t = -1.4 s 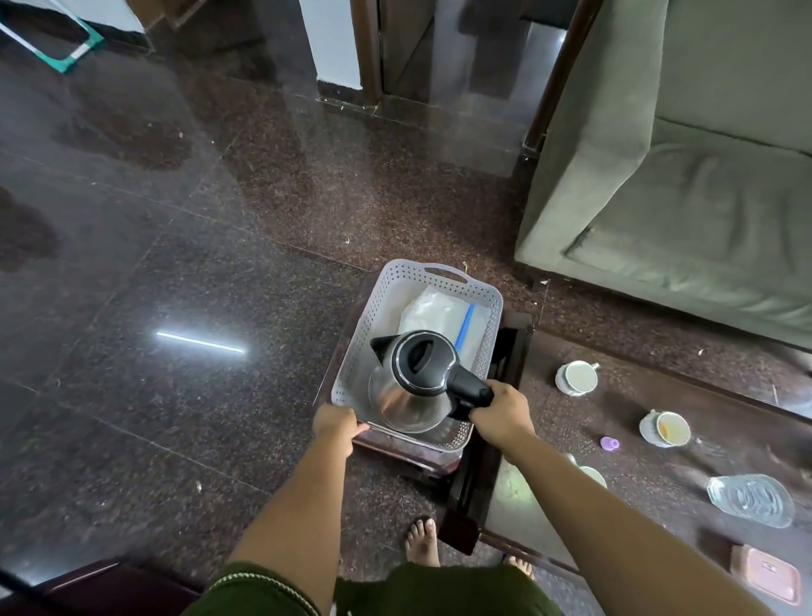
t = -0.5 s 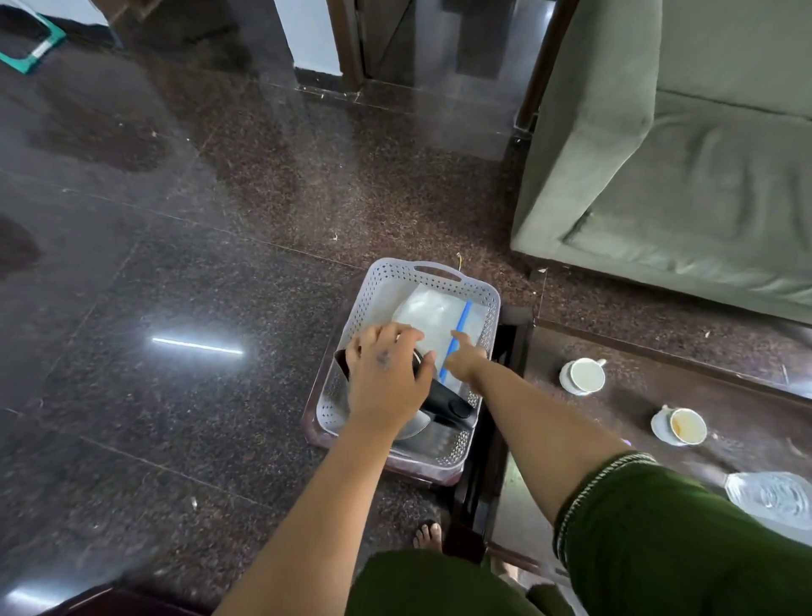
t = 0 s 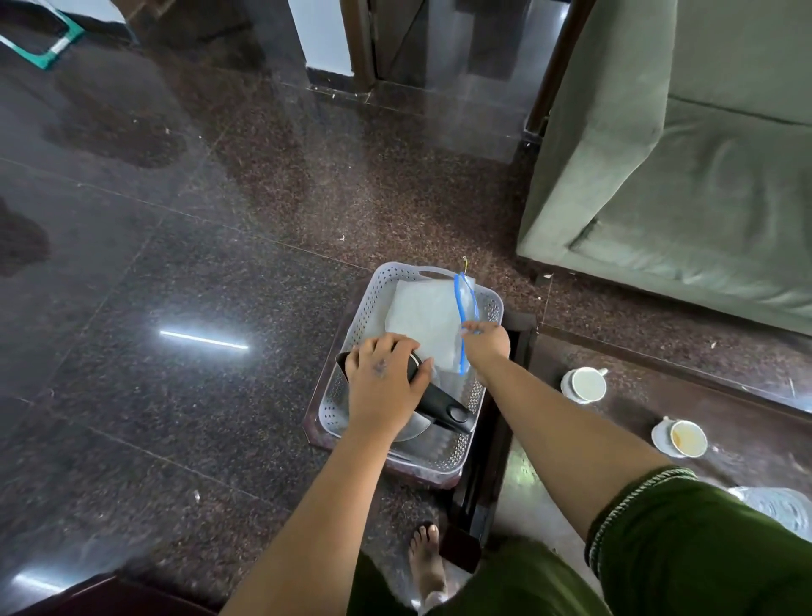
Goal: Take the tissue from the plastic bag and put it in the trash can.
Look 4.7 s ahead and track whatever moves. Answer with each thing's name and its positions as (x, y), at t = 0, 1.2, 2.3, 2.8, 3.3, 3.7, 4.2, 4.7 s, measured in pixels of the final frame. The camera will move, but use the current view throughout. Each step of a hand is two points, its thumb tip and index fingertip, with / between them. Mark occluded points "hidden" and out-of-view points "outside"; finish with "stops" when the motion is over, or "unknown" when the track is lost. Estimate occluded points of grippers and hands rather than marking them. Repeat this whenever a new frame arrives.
clear plastic bag with blue zipper: (429, 320) (520, 315) (620, 349) (575, 371) (606, 406) (600, 408) (550, 344) (501, 297)
white tissue: (422, 315) (505, 308) (598, 335) (536, 359) (570, 392) (586, 398) (725, 368) (567, 335)
left hand: (426, 359)/(413, 350) (532, 338)/(521, 348) (617, 384)/(589, 395) (513, 312)/(499, 307) (526, 332)/(533, 330) (522, 358)/(518, 325) (476, 319)/(479, 306) (482, 290)/(498, 284)
right hand: (469, 334)/(464, 326) (545, 369)/(556, 335) (610, 363)/(598, 359) unknown

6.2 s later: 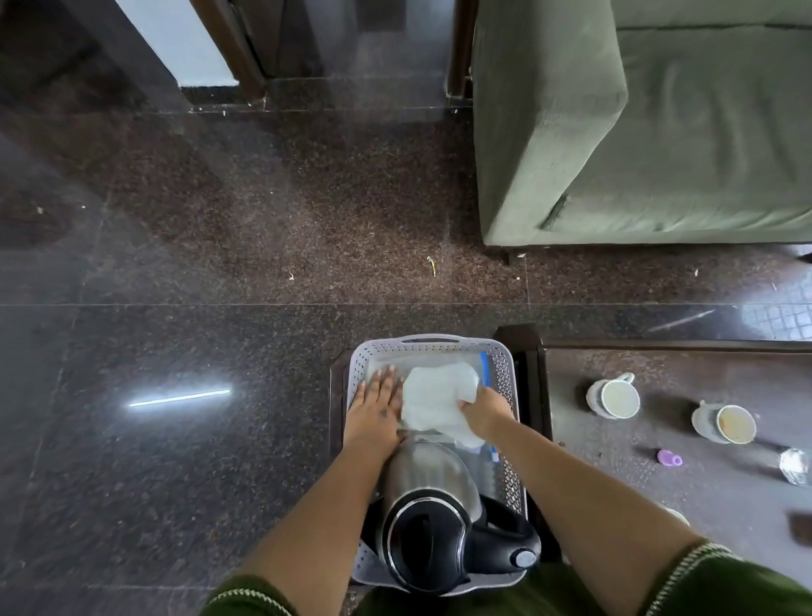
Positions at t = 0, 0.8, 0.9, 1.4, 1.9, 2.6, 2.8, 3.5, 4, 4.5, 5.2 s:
white tissue: (439, 400) (554, 380) (601, 386) outside outside outside outside outside outside outside outside
left hand: (409, 420)/(396, 369) (586, 417)/(572, 393) (636, 428)/(619, 395) outside outside outside outside outside outside outside outside
right hand: (460, 398)/(467, 398) (613, 394)/(602, 386) (690, 421)/(674, 407) outside outside outside outside outside outside outside outside

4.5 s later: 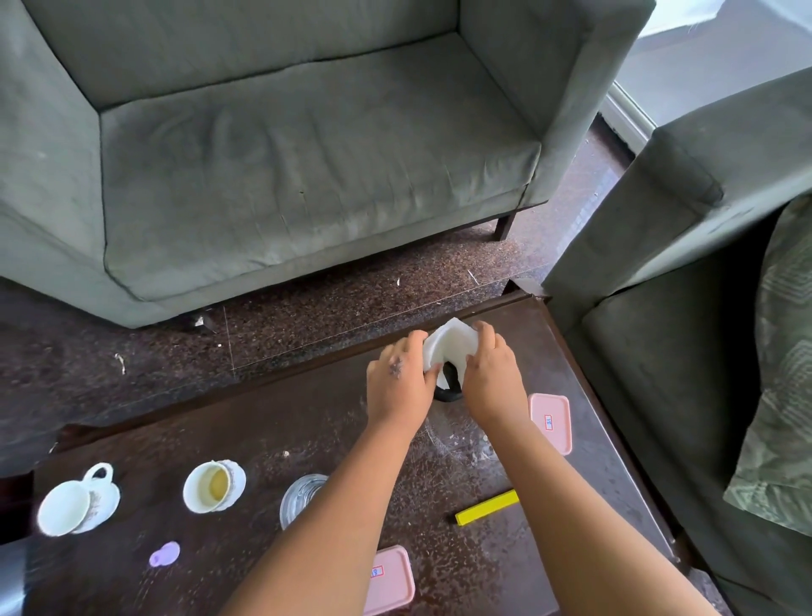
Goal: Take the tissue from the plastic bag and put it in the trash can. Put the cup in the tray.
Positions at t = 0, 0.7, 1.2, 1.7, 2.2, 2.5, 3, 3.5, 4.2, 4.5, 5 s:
white tissue: (450, 348) (453, 350) (471, 348) stops
white cup: (75, 505) (75, 505) (75, 505) (75, 505) (92, 494) (86, 511) outside outside outside outside outside
white cup with yellow tea: (213, 486) (213, 486) (213, 486) (213, 486) (220, 476) (172, 494) outside outside outside outside outside
left hand: (438, 362)/(426, 337) (447, 377)/(411, 318) (326, 364)/(283, 331) outside (54, 529)/(60, 476) (48, 540)/(32, 503) outside outside outside outside outside
right hand: (472, 358)/(477, 325) (460, 366)/(483, 314) (349, 362)/(359, 303) (131, 499)/(153, 451) (192, 513)/(190, 469) (126, 523)/(145, 479) outside outside outside outside outside

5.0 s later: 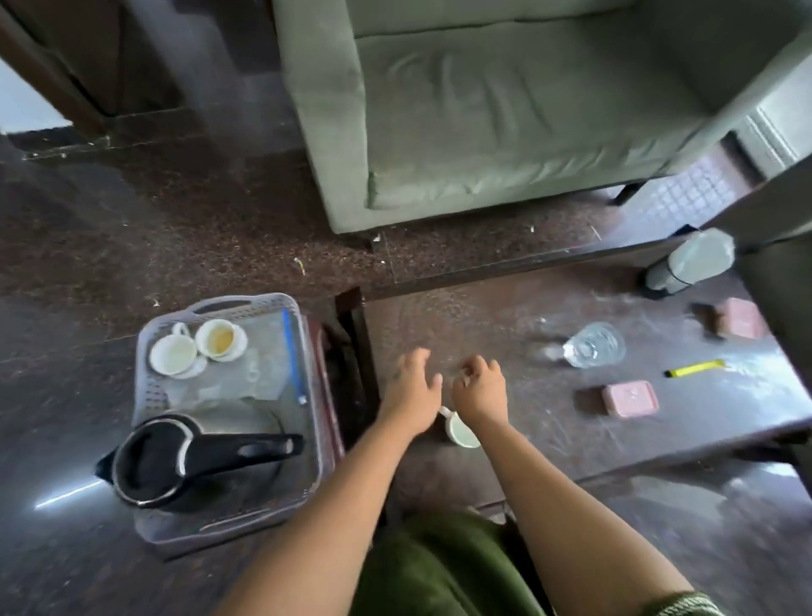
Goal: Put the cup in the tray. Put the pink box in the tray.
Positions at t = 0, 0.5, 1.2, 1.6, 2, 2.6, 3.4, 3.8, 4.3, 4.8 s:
white cup: (462, 431) (484, 431) (293, 342) (290, 336) stops
pink lidded box: (631, 399) (631, 399) (631, 399) (631, 399) (631, 399) (631, 399) (638, 412) (576, 391) (359, 305) (199, 387)
left hand: (438, 375)/(426, 356) (483, 450)/(489, 433) (265, 336)/(261, 344) (274, 359)/(278, 335) (280, 339)/(263, 320) (549, 381)/(540, 398) (655, 423)/(651, 412) (570, 398)/(581, 382) (345, 326)/(347, 300) (170, 406)/(185, 398)
right hand: (460, 380)/(460, 368) (507, 443)/(491, 415) (311, 346)/(302, 319) (302, 340)/(299, 323) (297, 335)/(303, 326) (589, 383)/(596, 375) (679, 421)/(676, 401) (620, 397)/(615, 375) (399, 306)/(389, 279) (236, 370)/(228, 372)

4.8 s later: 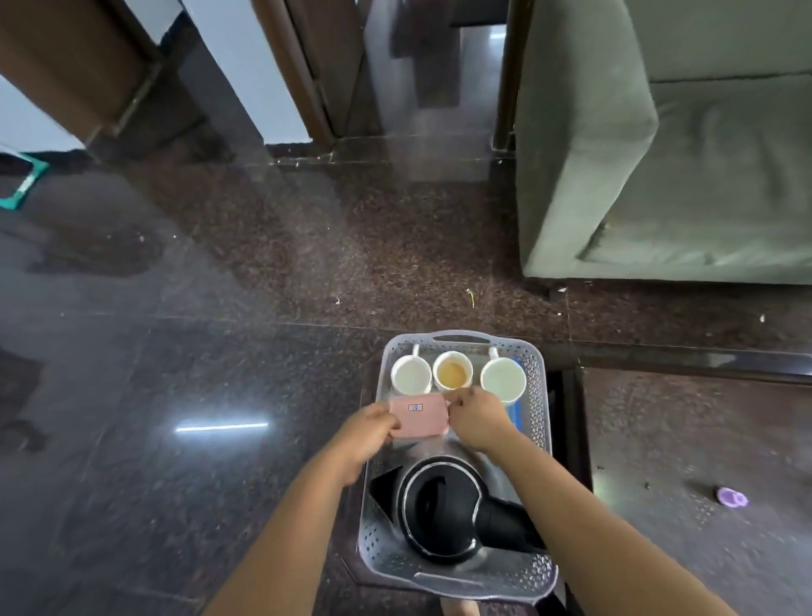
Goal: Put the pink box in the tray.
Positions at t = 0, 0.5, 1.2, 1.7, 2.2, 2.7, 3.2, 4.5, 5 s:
pink lidded box: outside outside outside outside outside outside outside outside (593, 471)
left hand: (397, 427)/(409, 422) (410, 424)/(416, 415) (390, 422)/(399, 400) (545, 383)/(553, 359) outside outside outside outside (536, 443)/(529, 431)
right hand: (458, 408)/(442, 405) (452, 415)/(447, 423) (450, 417)/(449, 414) (571, 438)/(576, 439) outside outside outside outside (633, 476)/(608, 451)

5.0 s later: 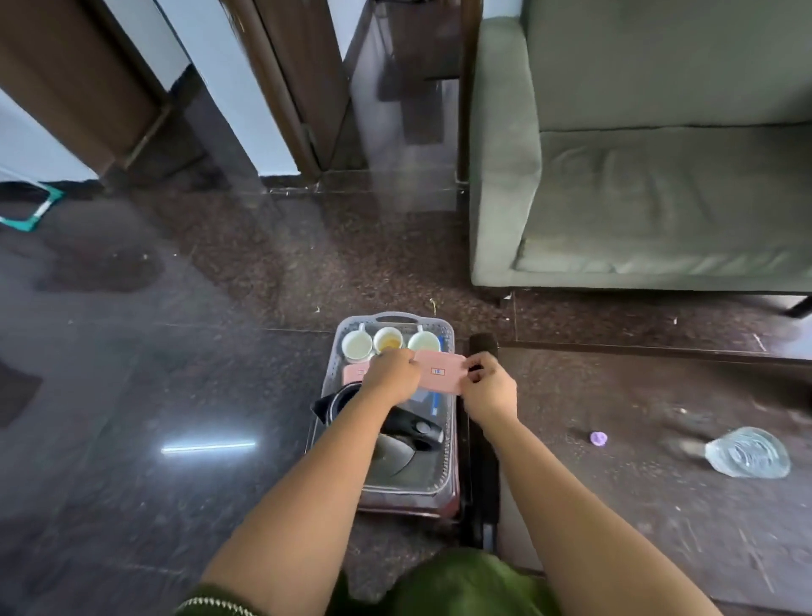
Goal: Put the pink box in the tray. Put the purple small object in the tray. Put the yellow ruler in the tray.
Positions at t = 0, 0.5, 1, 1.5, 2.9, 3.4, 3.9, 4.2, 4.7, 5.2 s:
pink lidded box: (438, 371) (416, 377) (415, 377) hidden (421, 376) (421, 376) (421, 376) (421, 376) hidden hidden
small purple cap-like object: (598, 438) (598, 438) (598, 438) (598, 438) (447, 362) (387, 372) (370, 386) (370, 386) hidden hidden
left hand: (412, 362)/(416, 362) (394, 381)/(397, 378) (397, 386)/(393, 390) (424, 357)/(411, 356) unknown
right hand: (473, 383)/(462, 371) (435, 389)/(435, 376) (432, 389)/(434, 382) (460, 379)/(456, 369) (444, 367)/(443, 364) (390, 376)/(390, 379) (481, 390)/(480, 383) (665, 444)/(669, 445) outside outside

